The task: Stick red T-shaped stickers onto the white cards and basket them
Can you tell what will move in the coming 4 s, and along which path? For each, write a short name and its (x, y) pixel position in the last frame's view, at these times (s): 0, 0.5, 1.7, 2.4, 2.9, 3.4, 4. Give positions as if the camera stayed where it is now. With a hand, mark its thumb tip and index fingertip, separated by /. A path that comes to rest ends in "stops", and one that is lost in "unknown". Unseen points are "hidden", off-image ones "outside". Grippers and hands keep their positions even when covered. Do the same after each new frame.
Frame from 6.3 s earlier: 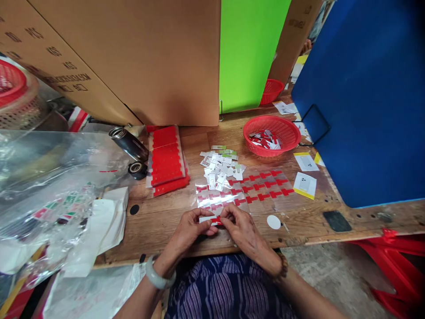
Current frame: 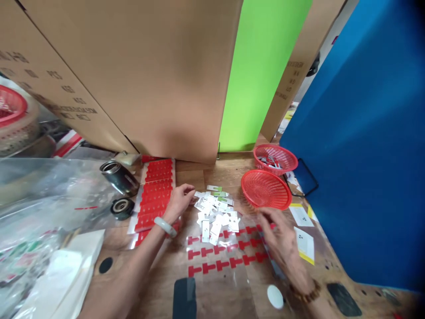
clear sheet of red T stickers: (229, 253) (229, 253) (229, 253) (239, 251) (238, 250) (237, 236) (234, 236)
white card: hidden hidden (203, 248) (175, 247) (179, 247) (181, 259) (177, 261)
left hand: (196, 191)/(197, 190) (203, 223)/(201, 219) (200, 241)/(199, 244) (182, 247)/(180, 241) (182, 250)/(181, 244) (185, 259)/(183, 254) (179, 263)/(177, 256)
right hand: (264, 216)/(260, 211) (243, 246)/(237, 240) (210, 256)/(207, 258) (234, 278)/(229, 252) (222, 266)/(215, 243) (212, 215)/(207, 203) (196, 220)/(190, 218)

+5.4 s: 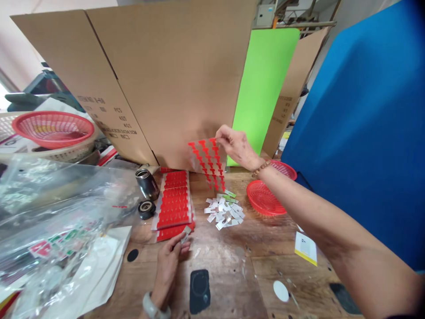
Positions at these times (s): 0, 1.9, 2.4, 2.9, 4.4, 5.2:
clear sheet of red T stickers: (210, 163) (222, 268) (202, 272) (201, 267) stops
white card: (185, 234) hidden (220, 248) (227, 251) (232, 235) (232, 234)
red T-shaped sticker: hidden hidden hidden hidden (239, 249) (242, 259)
white paper label with yellow edge: (305, 248) (305, 248) (305, 248) (260, 217) stops
right hand: (222, 142)/(219, 145) (270, 278)/(277, 277) (260, 266)/(262, 269) (267, 211)/(266, 211) (246, 250)/(240, 253) (251, 257)/(251, 264)

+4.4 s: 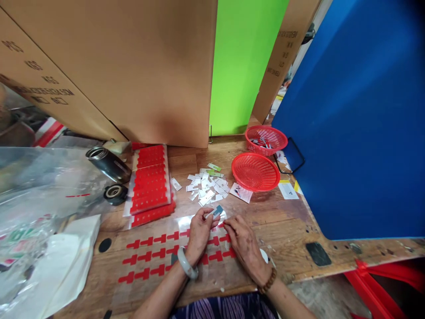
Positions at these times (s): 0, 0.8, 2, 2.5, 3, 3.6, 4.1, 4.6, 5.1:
white card: (214, 213) (215, 212) (208, 231) (209, 230) (208, 229) stops
red T-shaped sticker: (222, 225) (224, 237) (216, 234) stops
left hand: (217, 211)/(214, 210) (217, 211)/(214, 210) (217, 237)/(215, 226) (218, 237)/(215, 227) (220, 234)/(215, 228) (219, 231)/(212, 223) stops
right hand: (229, 225)/(223, 229) (234, 233)/(233, 240) (222, 231)/(222, 235) (224, 231)/(223, 235) (222, 231)/(222, 235) (223, 229)/(222, 233) (224, 228)/(224, 230) stops

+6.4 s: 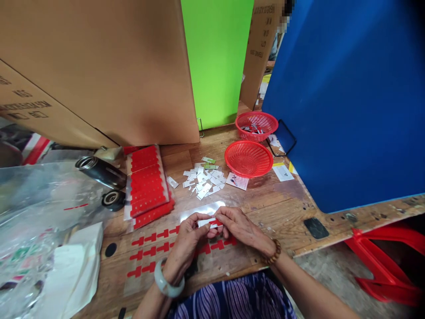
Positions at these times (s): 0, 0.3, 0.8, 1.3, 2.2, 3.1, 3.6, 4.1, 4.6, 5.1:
white card: (207, 222) (209, 224) (229, 190) (244, 163) stops
white card: hidden hidden hidden hidden (219, 213) (218, 211) (217, 207) (214, 223) stops
left hand: (216, 224)/(210, 217) (217, 224)/(213, 218) (216, 219)/(213, 215) (216, 221)/(213, 218) (218, 216)/(215, 211) (222, 211)/(217, 208) (219, 210)/(216, 205) (220, 228)/(217, 217) stops
right hand: (215, 215)/(217, 226) (215, 228)/(216, 225) (232, 176)/(231, 176) (223, 183)/(219, 182) (235, 226)/(231, 229) (234, 226)/(231, 233) (239, 228)/(238, 234) (229, 221)/(231, 223) stops

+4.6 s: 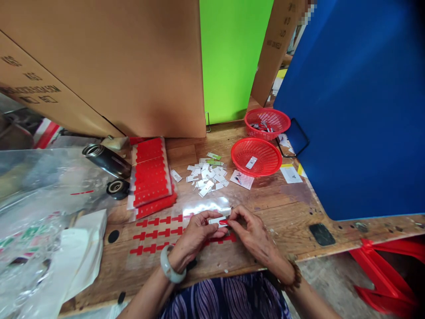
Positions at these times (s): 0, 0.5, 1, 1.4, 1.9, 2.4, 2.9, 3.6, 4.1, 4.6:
white card: (217, 221) (217, 220) (216, 220) (215, 220) (215, 221) (215, 221) (214, 222) (244, 158) stops
white card: hidden hidden hidden hidden hidden hidden hidden hidden (209, 189) (216, 215)
left hand: (225, 226)/(221, 215) (224, 226)/(221, 215) (227, 223)/(220, 217) (225, 223)/(219, 216) (225, 226)/(218, 217) (225, 225)/(217, 218) (223, 225)/(217, 217) (219, 214)/(216, 212) (218, 213)/(215, 212) (223, 213)/(221, 212)
right hand: (232, 220)/(232, 224) (231, 221)/(232, 223) (230, 221)/(231, 224) (228, 224)/(228, 227) (231, 221)/(230, 224) (230, 220)/(229, 223) (227, 212)/(225, 219) (220, 187)/(216, 185) (215, 185)/(211, 187) (229, 215)/(228, 211)

